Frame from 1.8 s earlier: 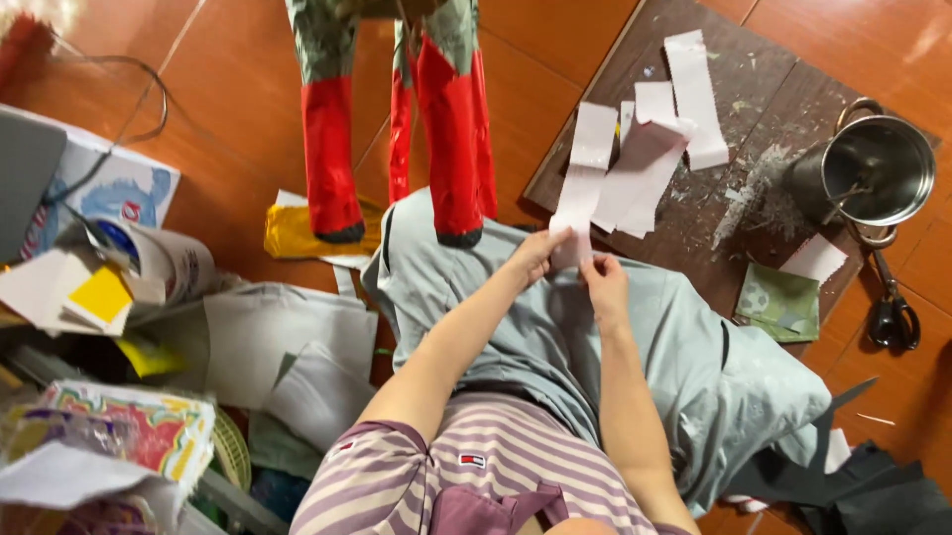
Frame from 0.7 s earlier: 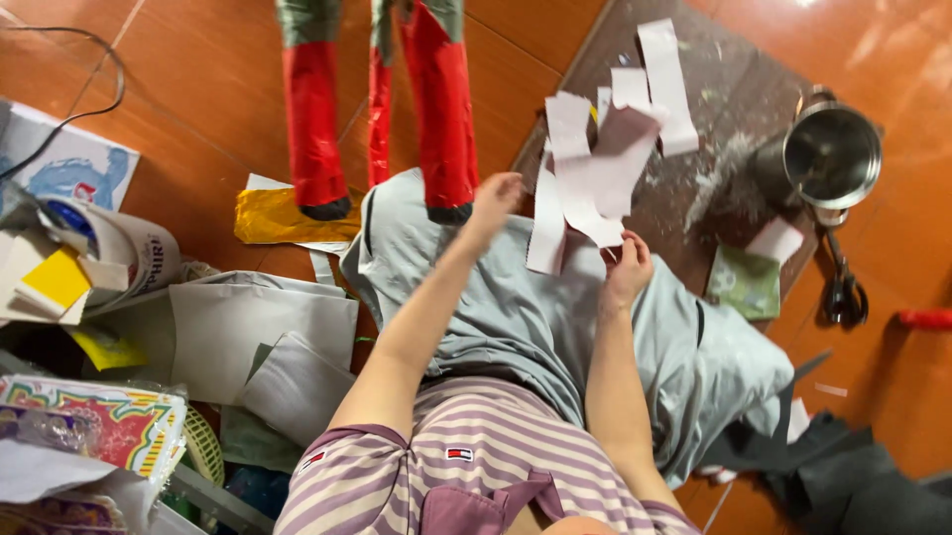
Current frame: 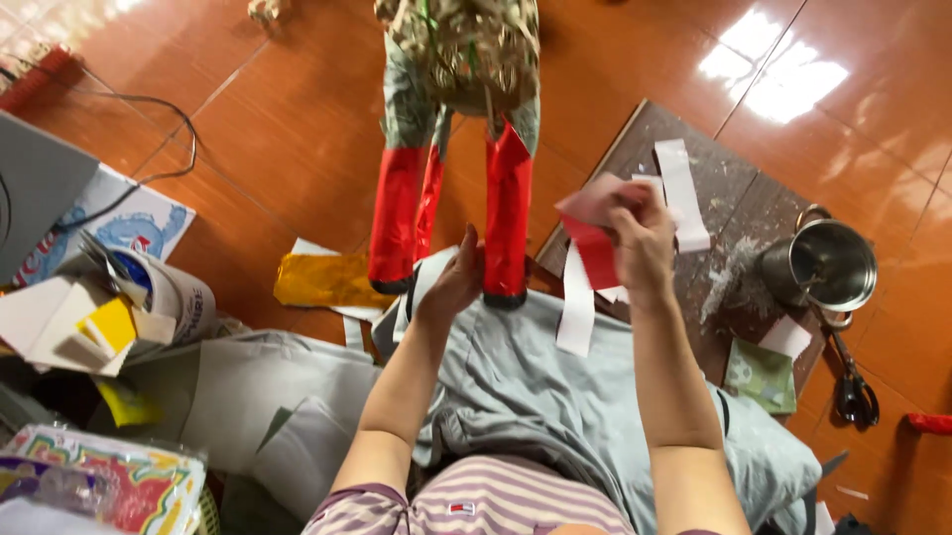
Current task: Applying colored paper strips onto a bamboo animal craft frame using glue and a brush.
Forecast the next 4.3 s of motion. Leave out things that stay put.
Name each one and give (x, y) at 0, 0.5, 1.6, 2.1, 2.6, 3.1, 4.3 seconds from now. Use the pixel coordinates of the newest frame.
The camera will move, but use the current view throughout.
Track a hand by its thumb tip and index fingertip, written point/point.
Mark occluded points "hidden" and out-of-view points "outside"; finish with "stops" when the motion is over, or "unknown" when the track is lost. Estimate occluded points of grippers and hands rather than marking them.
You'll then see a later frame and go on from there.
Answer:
red paper strip with white back: (593, 223) (525, 192) (480, 159) (466, 138) (469, 126) (466, 161) (502, 121)
left hand: (468, 228)/(520, 239) (477, 178)/(508, 171) (493, 159)/(486, 131) (460, 165)/(485, 154) (438, 158)/(470, 131) (441, 155)/(464, 132) (530, 162)/(523, 90)
right hand: (614, 206)/(620, 191) (576, 183)/(579, 180) (502, 130)/(506, 134) (453, 116)/(467, 112) (464, 194)/(453, 151) (470, 205)/(505, 161) (533, 110)/(527, 117)

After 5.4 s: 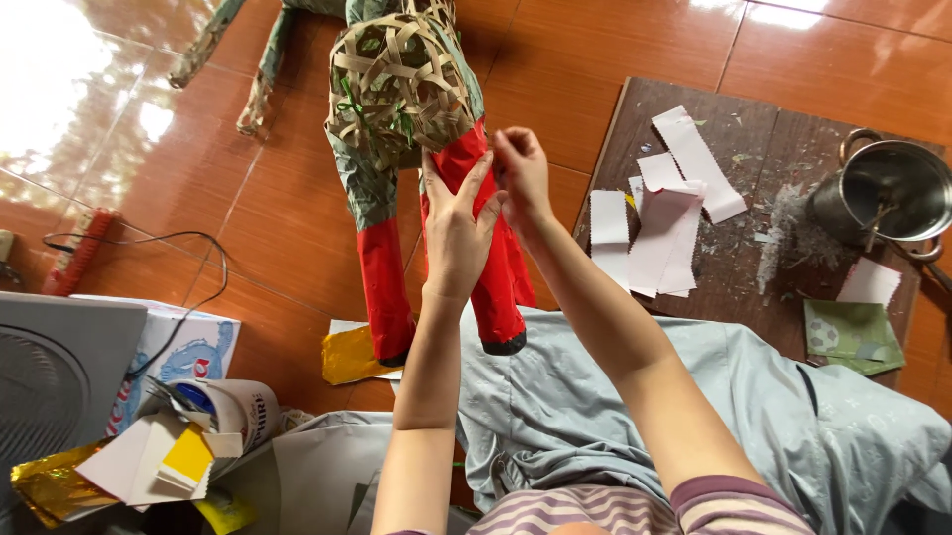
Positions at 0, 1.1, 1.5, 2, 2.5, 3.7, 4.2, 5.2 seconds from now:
red paper strip with white back: (608, 241) (608, 241) (608, 241) (610, 267) (603, 247) (610, 263) (604, 254) (599, 261)
long-handled glue brush: (876, 223) (876, 223) (876, 223) (876, 223) (876, 223) (887, 196) (738, 247) (624, 270)
woven bamboo animal frame with red legs: (402, 86) (398, 92) (409, 96) (386, 109) stops
left hand: (502, 195)/(488, 151) (511, 224)/(450, 182) (480, 242)/(455, 209) (562, 278)/(579, 274) (567, 289)/(573, 295) (584, 300)/(597, 295) (590, 302)/(599, 286) (589, 316)/(601, 299)
right hand: (496, 136)/(498, 138) (427, 148)/(474, 60) (446, 141)/(508, 53) (596, 323)/(613, 296) (607, 314)/(607, 302) (846, 247)/(858, 234) (723, 288)/(718, 270) (647, 329)/(641, 297)

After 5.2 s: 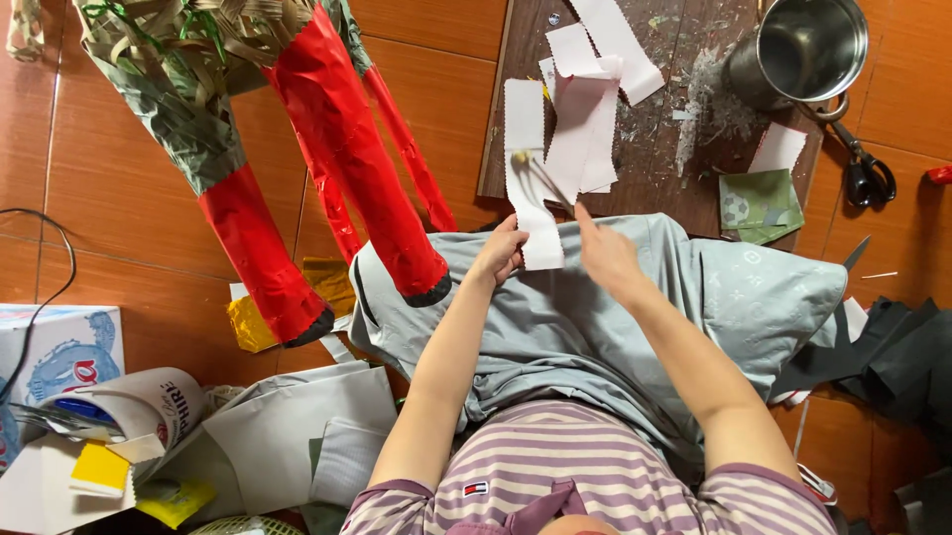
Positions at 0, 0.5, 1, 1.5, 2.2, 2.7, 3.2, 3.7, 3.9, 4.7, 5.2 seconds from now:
long-handled glue brush: (553, 186) (549, 120) (558, 149) (544, 153) (554, 294) (596, 273) (582, 282) (568, 283) (591, 251) (810, 88) (795, 119)
left hand: (529, 234)/(538, 213) (519, 231)/(528, 209) (525, 233)/(533, 214) (523, 224)/(529, 210) (514, 203)/(530, 200) (510, 202)/(525, 195) (515, 199)/(528, 192) (515, 202)/(533, 199) (513, 202)/(533, 199) (513, 209)/(525, 199) (531, 185)/(541, 159)
right hand: (589, 238)/(578, 205) (583, 173)/(573, 134) (589, 185)/(585, 156) (574, 173)/(571, 149) (606, 322)/(598, 290) (637, 311)/(632, 283) (629, 304)/(624, 275) (615, 307)/(605, 278) (635, 287)/(629, 258) (819, 106)/(817, 97) (642, 217)/(633, 188)

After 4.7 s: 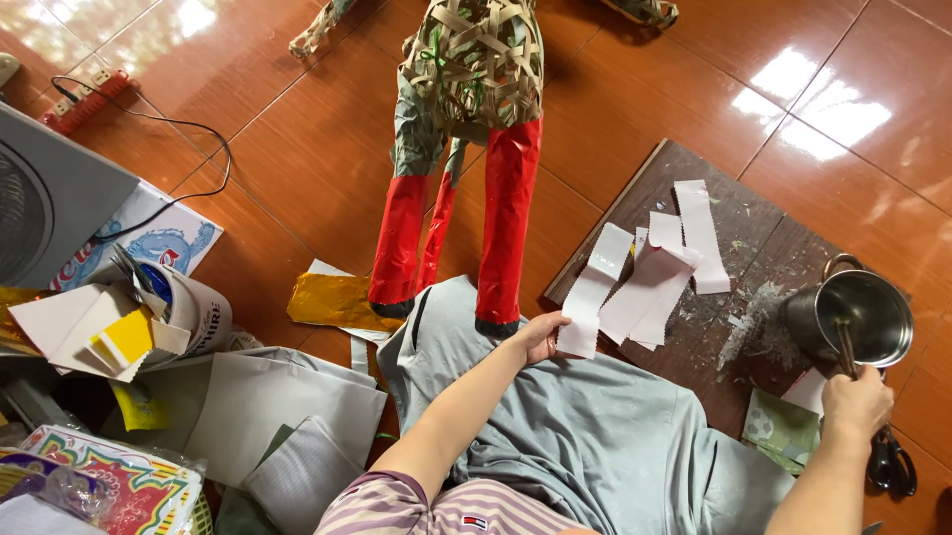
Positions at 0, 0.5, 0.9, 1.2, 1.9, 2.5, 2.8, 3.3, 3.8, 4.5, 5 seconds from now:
red paper strip with white back: (592, 288) (614, 281) (648, 293) (477, 291) (475, 188) (493, 177) (477, 310) (494, 350) (477, 167) (479, 141) (497, 136)
left hand: (569, 317)/(581, 316) (603, 300)/(619, 287) (622, 288)/(637, 272) (420, 246)/(440, 228) (396, 209)/(411, 208) (397, 197)/(397, 194) (409, 274)/(422, 272) (408, 306)/(410, 303) (392, 197)/(392, 202) (422, 132)/(418, 141) (464, 143)/(461, 137)
right hand: (847, 375)/(847, 369) (678, 374)/(680, 349) (651, 337)/(661, 320) (566, 396)/(571, 384) (516, 151)/(508, 160) (558, 123)/(545, 133) (544, 336)/(550, 333) (587, 395)/(578, 394) (535, 126)/(528, 145) (549, 97)/(536, 104) (535, 113)/(534, 131)

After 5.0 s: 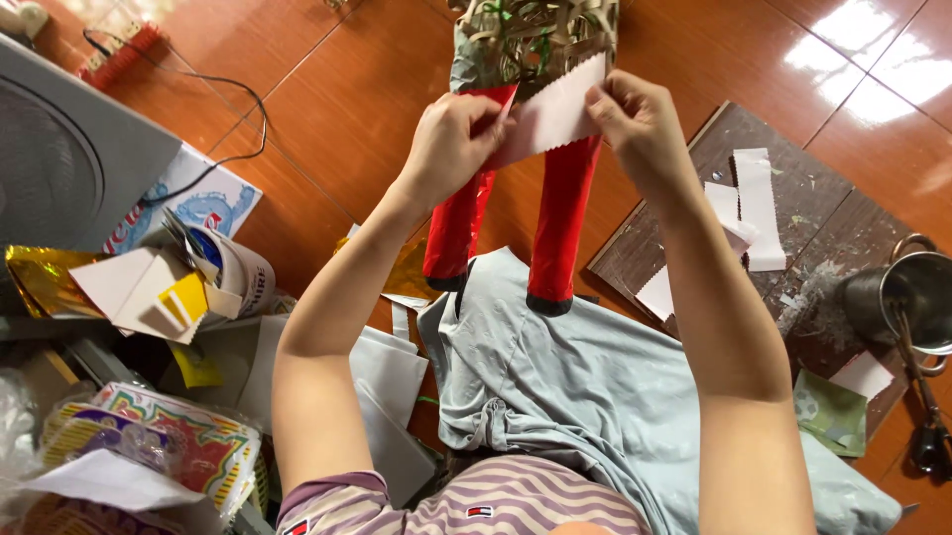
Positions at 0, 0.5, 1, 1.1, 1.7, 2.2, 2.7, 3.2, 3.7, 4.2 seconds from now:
red paper strip with white back: (544, 119) (562, 135) (488, 104) (478, 84) (465, 93) (462, 103) (454, 92) (471, 104) (472, 90) (479, 101)
woven bamboo animal frame with red legs: (535, 42) (535, 42) (535, 42) (535, 42) (540, 27) (529, 24) (532, 23) (548, 21) (549, 21) (558, 39)
left hand: (506, 126)/(502, 117) (495, 140)/(493, 135) (492, 97)/(484, 85) (458, 70)/(463, 65) (446, 76)/(460, 68) (451, 79)/(464, 82) (440, 69)/(455, 79) (473, 77)/(478, 85) (446, 84)/(461, 51) (496, 123)/(451, 71)
right hand: (591, 93)/(588, 114) (608, 120)/(599, 147) (482, 31)/(485, 64) (491, 42)/(488, 56) (510, 93)/(516, 67) (499, 98)/(497, 59) (492, 99)/(475, 59) (492, 97)/(476, 57) (506, 99)/(493, 36) (509, 103)/(497, 34)

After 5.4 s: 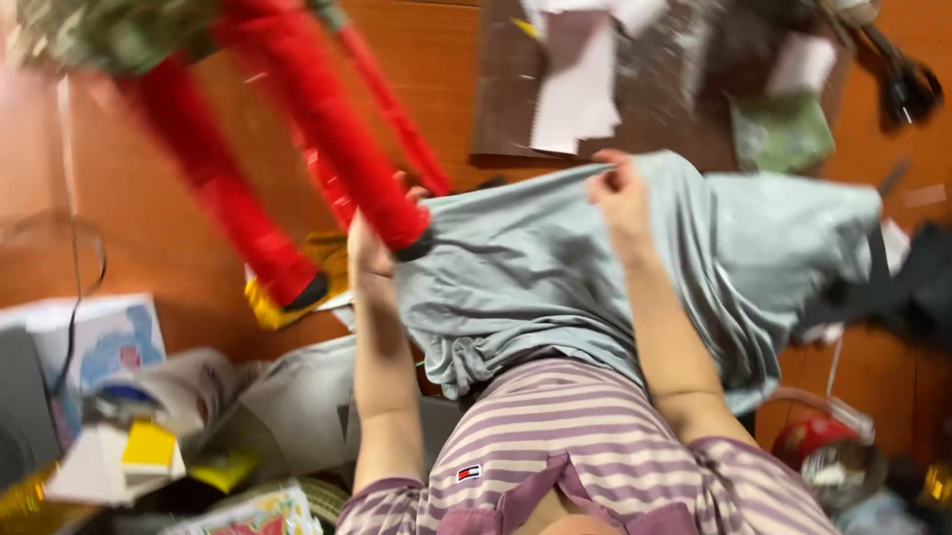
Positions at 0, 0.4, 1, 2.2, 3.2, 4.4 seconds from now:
red paper strip with white back: (568, 82) (543, 70) (523, 91) (511, 111) (518, 94) (488, 98)
long-handled glue brush: (798, 33) (798, 33) (798, 33) (763, 16) (530, 18) (505, 101)
left hand: (354, 183)/(377, 164) (488, 161)/(503, 158) (483, 169)/(496, 176) (508, 177)/(507, 168) (521, 176)/(520, 168) (496, 185)/(498, 164)
right hand: (589, 180)/(595, 155) (540, 170)/(539, 143) (523, 183)/(517, 176) (733, 70)/(735, 47) (558, 74)/(552, 29) (540, 153)/(533, 113)

